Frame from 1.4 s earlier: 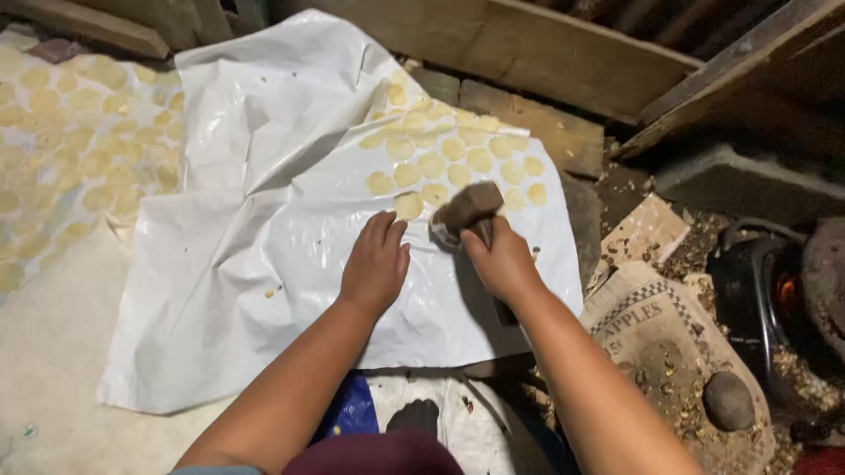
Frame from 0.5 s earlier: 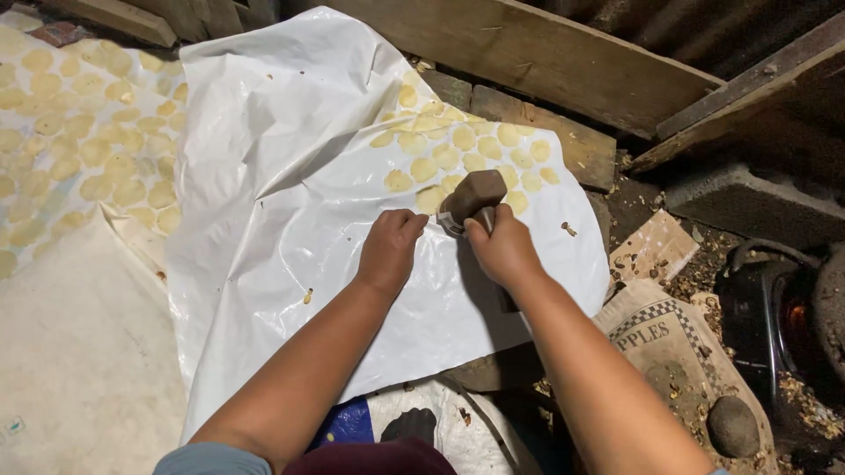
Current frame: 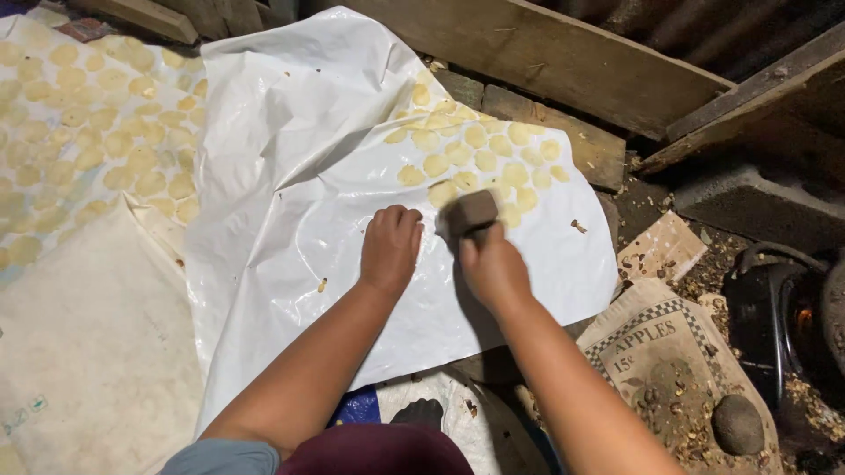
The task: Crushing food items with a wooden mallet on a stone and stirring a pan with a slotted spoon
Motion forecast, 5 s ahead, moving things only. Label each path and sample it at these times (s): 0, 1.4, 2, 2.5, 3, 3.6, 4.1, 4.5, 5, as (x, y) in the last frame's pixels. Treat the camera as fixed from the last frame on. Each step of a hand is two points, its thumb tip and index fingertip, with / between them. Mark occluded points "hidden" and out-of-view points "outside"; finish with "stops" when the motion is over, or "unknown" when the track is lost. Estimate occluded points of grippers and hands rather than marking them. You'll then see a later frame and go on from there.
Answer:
brown mallet: (471, 219) (469, 226) (439, 202) (522, 286) (524, 284) (522, 285) (516, 299) (646, 265) (581, 218)
left hand: (421, 228)/(419, 221) (398, 228)/(404, 219) (393, 224)/(400, 212) (383, 224)/(379, 219) (352, 172)/(354, 197) (391, 210)/(388, 200) (423, 250)/(424, 246) (543, 219)/(548, 213) (514, 221)/(519, 212)
right hand: (466, 246)/(488, 242) (466, 252)/(491, 242) (440, 229)/(465, 215) (515, 315)/(539, 304) (513, 307)/(541, 300) (511, 309)/(540, 301) (514, 325)/(537, 311) (616, 277)/(631, 295) (566, 236)/(584, 244)

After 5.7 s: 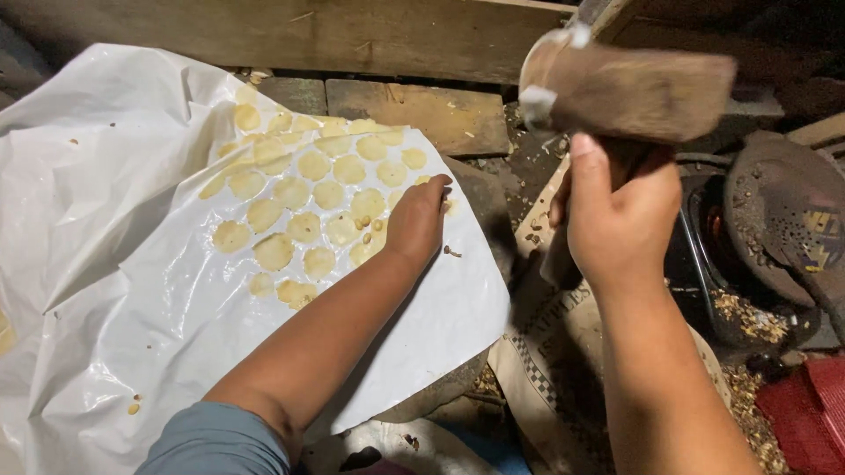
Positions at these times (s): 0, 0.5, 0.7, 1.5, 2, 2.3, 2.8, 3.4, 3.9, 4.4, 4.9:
brown mallet: (623, 112) (483, 167) (476, 198) (463, 205) (537, 182) (456, 201) (479, 193) (440, 240) (483, 222) (451, 206) (412, 246)
white plastic sheet with yellow chips: (205, 264) (205, 264) (205, 264) (205, 264) (205, 264) (205, 264) (205, 264) (205, 264) (205, 264) (205, 264) (221, 259)
left hand: (443, 207)/(447, 183) (376, 225)/(376, 216) (399, 219)/(397, 217) (381, 229)/(381, 224) (421, 227)/(423, 208) (370, 238)/(371, 229) (411, 247)/(414, 232) (354, 248)/(359, 243) (393, 244)/(399, 221) (23, 285)/outside (56, 322)/(9, 365)
right hand: (583, 138)/(580, 161) (476, 193)/(506, 179) (459, 216)/(494, 204) (457, 229)/(481, 222) (497, 213)/(503, 195) (446, 231)/(473, 221) (455, 224)/(487, 222) (437, 263)/(460, 256) (455, 254)/(465, 247) (448, 237)/(472, 224) (441, 152)/(435, 147)

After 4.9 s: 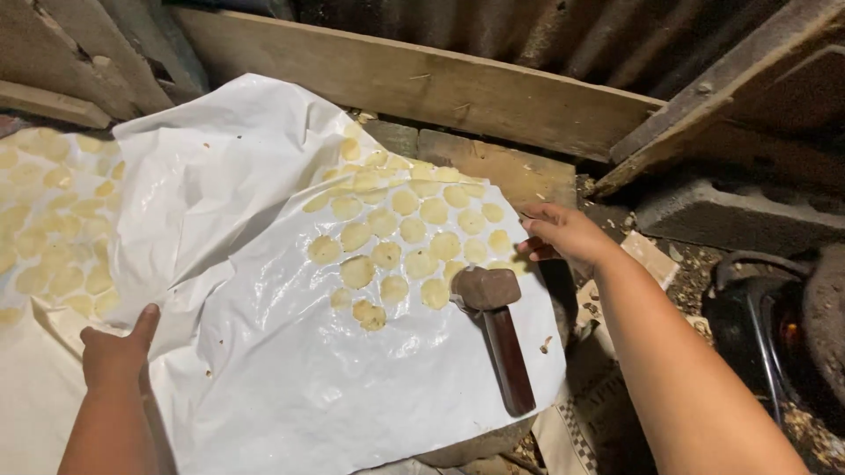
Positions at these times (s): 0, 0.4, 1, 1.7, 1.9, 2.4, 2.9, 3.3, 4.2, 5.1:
brown mallet: (496, 317) (496, 317) (496, 317) (402, 328) (413, 346) (419, 318) (461, 306) (457, 312) stops
white plastic sheet with yellow chips: (310, 284) (305, 269) (300, 259) (294, 247) (297, 249) (321, 221) (310, 205) stops
left hand: (150, 310)/(100, 341) (85, 305)/(92, 333) unknown
right hand: (530, 223)/(523, 216) (523, 174)/(527, 179) (527, 289)/(539, 281) (399, 358)/(420, 325) (459, 348)/(457, 318) (432, 352)/(448, 341) (462, 363)/(488, 321) outside/(765, 462) outside/(685, 427) outside

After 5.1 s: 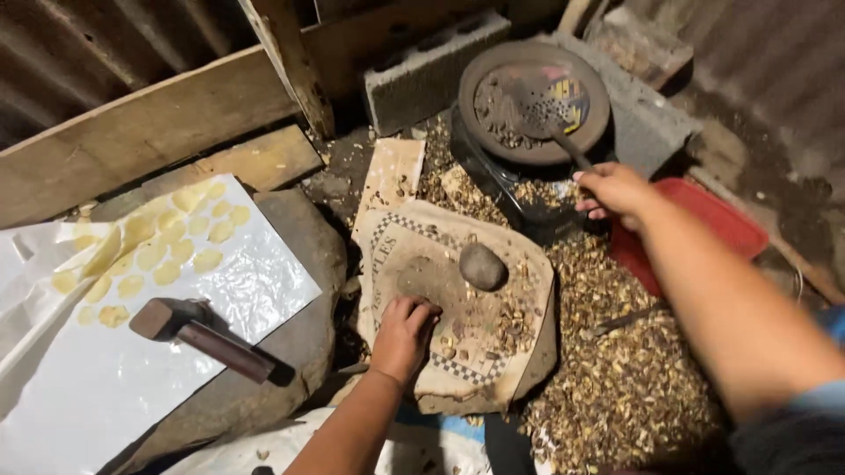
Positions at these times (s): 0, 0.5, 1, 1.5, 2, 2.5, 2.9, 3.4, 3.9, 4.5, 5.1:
slotted spoon with wooden handle: (561, 136) (587, 128) (565, 117) (564, 128) (542, 136) stops
round grey stone: (482, 267) (482, 267) (482, 267) (482, 267) (479, 257) (461, 288) (462, 299) (453, 298) (456, 282) (415, 294) (428, 288)
left hand: (434, 315)/(434, 306) (430, 323)/(434, 302) (426, 322)/(429, 300) (426, 320)/(431, 300) (434, 305)/(429, 299) (438, 307)/(439, 291) (425, 311)/(420, 296) (434, 301)/(426, 290) (414, 304)/(409, 290) (412, 304)/(400, 287) (409, 300)/(398, 300)
right hand: (581, 177)/(579, 178) (625, 173)/(617, 158) (583, 177)/(582, 155) (585, 187)/(593, 165) (471, 279)/(481, 240) (449, 291)/(460, 261) (442, 299)/(457, 273) (438, 301)/(453, 270) (438, 285)/(453, 259) (410, 304)/(414, 273) (416, 297)/(429, 272)

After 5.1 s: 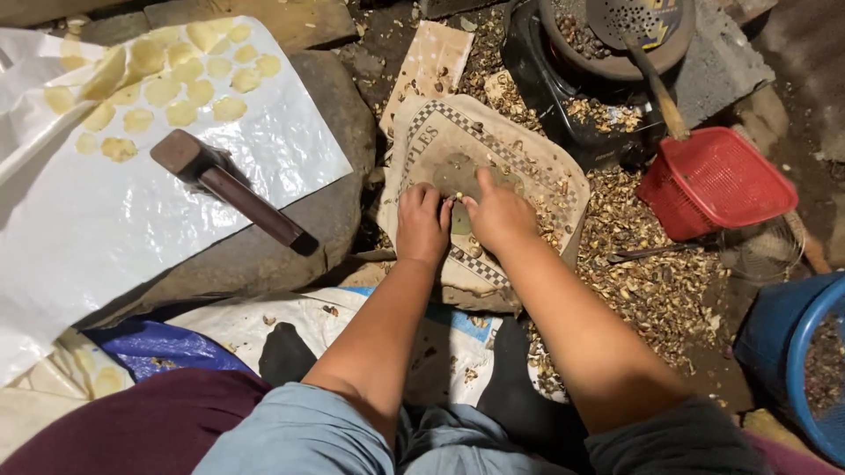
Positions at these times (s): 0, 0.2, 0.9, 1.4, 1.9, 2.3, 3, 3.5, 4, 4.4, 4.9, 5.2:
round grey stone: (482, 193) (491, 182) (494, 173) (493, 174) (483, 178) (486, 183) (465, 186) (475, 194) (468, 186) (483, 180) (484, 169) (478, 170)
left hand: (452, 206)/(440, 203) (449, 205)/(440, 202) (458, 197)/(449, 180) (452, 198)/(451, 189) (455, 208)/(447, 195) (444, 203)/(444, 193) (445, 205)/(441, 187) (446, 208)/(443, 198) (446, 206)/(441, 189) (446, 204)/(445, 193) (457, 198)/(450, 188) (446, 199)/(443, 183)
right hand: (466, 200)/(480, 180) (475, 189)/(489, 170) (484, 186)/(495, 161) (481, 184)/(495, 165) (470, 193)/(481, 171) (478, 189)/(494, 167) (455, 198)/(464, 167) (460, 201)/(469, 175) (460, 200)/(469, 172) (469, 181)/(486, 166) (469, 182)/(485, 160) (467, 177)/(482, 155)

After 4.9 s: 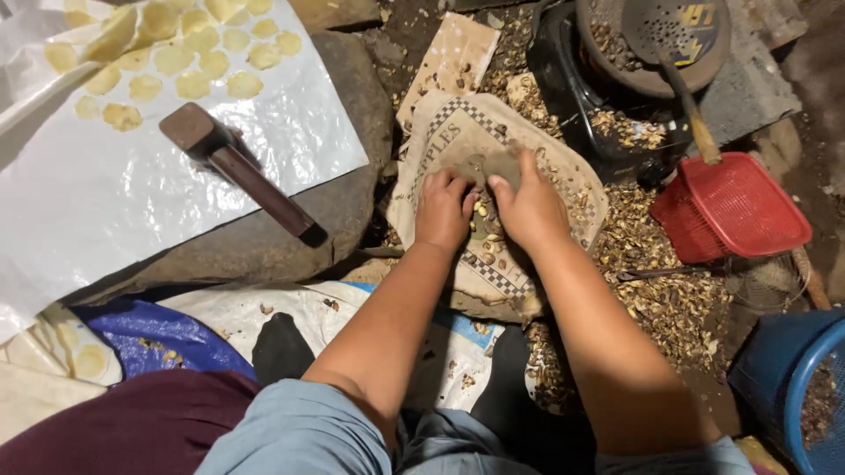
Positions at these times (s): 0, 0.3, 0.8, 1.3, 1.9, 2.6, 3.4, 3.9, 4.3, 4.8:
round grey stone: (508, 172) (500, 172) (517, 203) (513, 163) (496, 179) (476, 172) (502, 180) (484, 203) (476, 179) (477, 204)
left hand: (473, 198)/(467, 186) (463, 198)/(461, 181) (477, 193)/(468, 188) (486, 199)/(476, 195) (462, 211)/(459, 192) (455, 199)/(452, 191) (455, 208)/(460, 191) (454, 208)/(450, 179) (444, 216)/(451, 205) (453, 206)/(442, 173)
right hand: (492, 183)/(509, 161) (487, 177)/(505, 156) (498, 208)/(515, 189) (500, 173)/(521, 153) (485, 194)/(496, 165) (475, 187)/(480, 158) (488, 192)/(504, 169) (474, 214)/(486, 185) (471, 194)/(484, 169) (469, 216)/(480, 190)

